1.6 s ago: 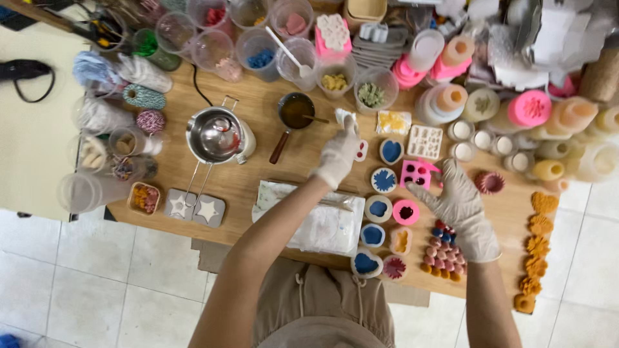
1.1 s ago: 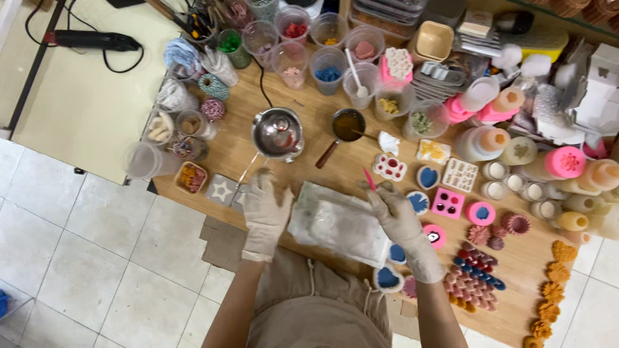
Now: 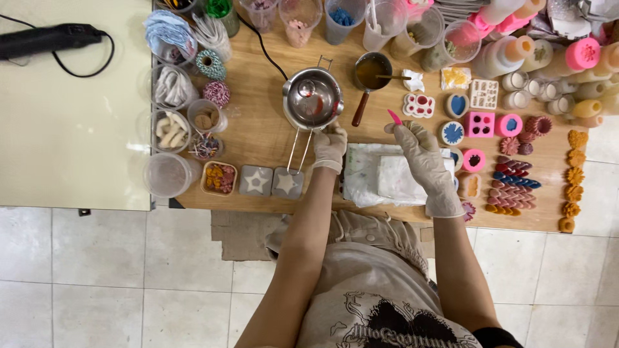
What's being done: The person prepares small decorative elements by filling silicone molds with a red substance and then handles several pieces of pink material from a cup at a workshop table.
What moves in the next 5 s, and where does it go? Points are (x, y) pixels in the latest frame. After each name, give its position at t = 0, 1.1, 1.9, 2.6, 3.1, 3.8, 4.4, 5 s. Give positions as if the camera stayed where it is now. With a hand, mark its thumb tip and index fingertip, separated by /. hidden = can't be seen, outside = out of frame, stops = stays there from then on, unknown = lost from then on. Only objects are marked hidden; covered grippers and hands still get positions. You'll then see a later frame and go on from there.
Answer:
small pink spatula: (395, 117) (417, 137) (363, 168) (336, 101) (335, 101) (355, 97) (381, 77) (338, 89)
left hand: (314, 121)/(325, 117) (319, 118)/(318, 118) (292, 164)/(262, 146) (300, 141)/(282, 134) (309, 133)/(280, 139) (307, 131)/(282, 138) (307, 134)/(282, 143) (300, 127)/(275, 131)
right hand: (398, 132)/(389, 131) (419, 149)/(411, 151) (386, 158)/(384, 166) (342, 97)/(356, 99) (339, 97)/(344, 100) (362, 95)/(367, 97) (378, 84)/(391, 104) (348, 93)/(349, 88)

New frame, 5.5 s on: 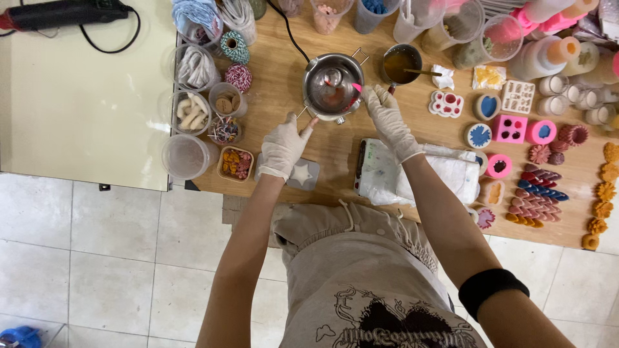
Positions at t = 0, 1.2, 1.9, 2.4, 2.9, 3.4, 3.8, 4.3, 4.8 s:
small pink spatula: (357, 87) (399, 94) (376, 97) (360, 97) (364, 103) (362, 106) (371, 105) (387, 102) (363, 91)
left hand: (318, 121)/(292, 114) (312, 122)/(287, 115) (307, 120)/(292, 106) (298, 111)/(294, 108) (295, 110)/(294, 107) (290, 111)/(291, 105) stops
right hand: (367, 90)/(362, 90) (399, 100)/(393, 114) (383, 100)/(377, 107) (366, 102)/(366, 96) (367, 110)/(367, 102) (365, 111)/(362, 109) (383, 113)/(373, 120) (384, 116)/(387, 120) (365, 95)/(371, 104)

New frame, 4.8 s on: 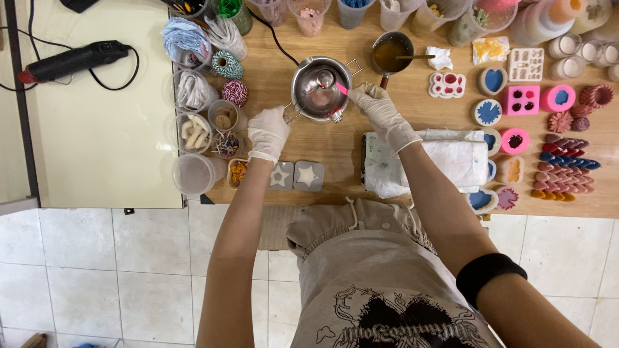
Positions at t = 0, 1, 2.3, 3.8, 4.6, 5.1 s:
small pink spatula: (341, 89) (372, 91) (423, 118) (436, 152) stops
steel melting pot with wire handle: (321, 89) (318, 93) (356, 148) stops
left hand: (281, 117)/(281, 113) (281, 122)/(278, 116) (319, 169)/(284, 147) (327, 193)/(295, 183) (326, 198)/(294, 186) (335, 189)/(305, 170)
right hand: (349, 91)/(357, 99) (377, 96)/(379, 101) (418, 102)/(425, 108) outside outside (357, 102)/(349, 87)

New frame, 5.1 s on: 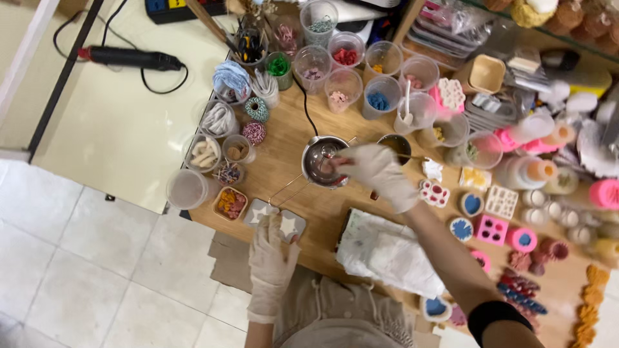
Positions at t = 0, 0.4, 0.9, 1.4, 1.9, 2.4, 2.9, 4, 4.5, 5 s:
clear cup of pink wax pieces: (418, 75) (418, 75) (418, 75) (418, 75) (418, 75) (418, 75) (412, 114) (358, 304) (289, 325) (257, 314)
heart-shaped pink wax piece: (334, 163) (320, 180) (305, 198) stops
left hand: (295, 242)/(273, 213) (299, 241)/(285, 210) (362, 276)/(373, 241) (376, 296)/(402, 283) (365, 284)/(393, 270) (339, 270)/(347, 237) (270, 317)/(261, 285) (360, 266)/(339, 222) (311, 316)/(301, 272) (273, 314)/(261, 278)
right hand: (337, 170)/(334, 156) (339, 176)/(344, 172) (346, 225)/(356, 218) (382, 291)/(386, 283) (376, 286)/(382, 277) (430, 226)/(441, 214) (424, 104)/(428, 96) (397, 297)/(408, 281) (307, 325)/(301, 312) (303, 229)/(306, 199)

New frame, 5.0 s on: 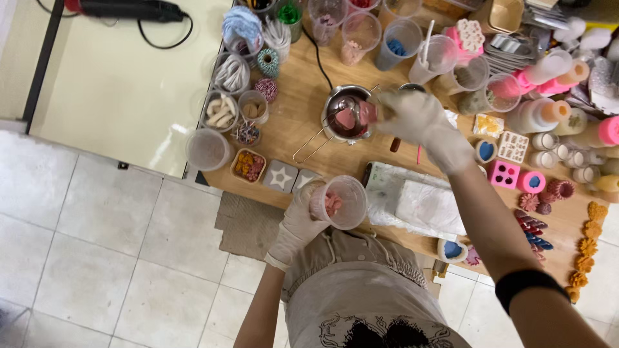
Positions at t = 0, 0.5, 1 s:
clear cup of pink wax pieces: (339, 203) (327, 192) (339, 176)
flat pink wax chunk: (368, 113) (353, 107) (357, 100)
left hand: (336, 217)/(323, 185) (324, 198)/(312, 170) (337, 186)/(326, 157)
right hand: (371, 130)/(373, 101) (362, 101)/(365, 93) (358, 156)/(346, 149)

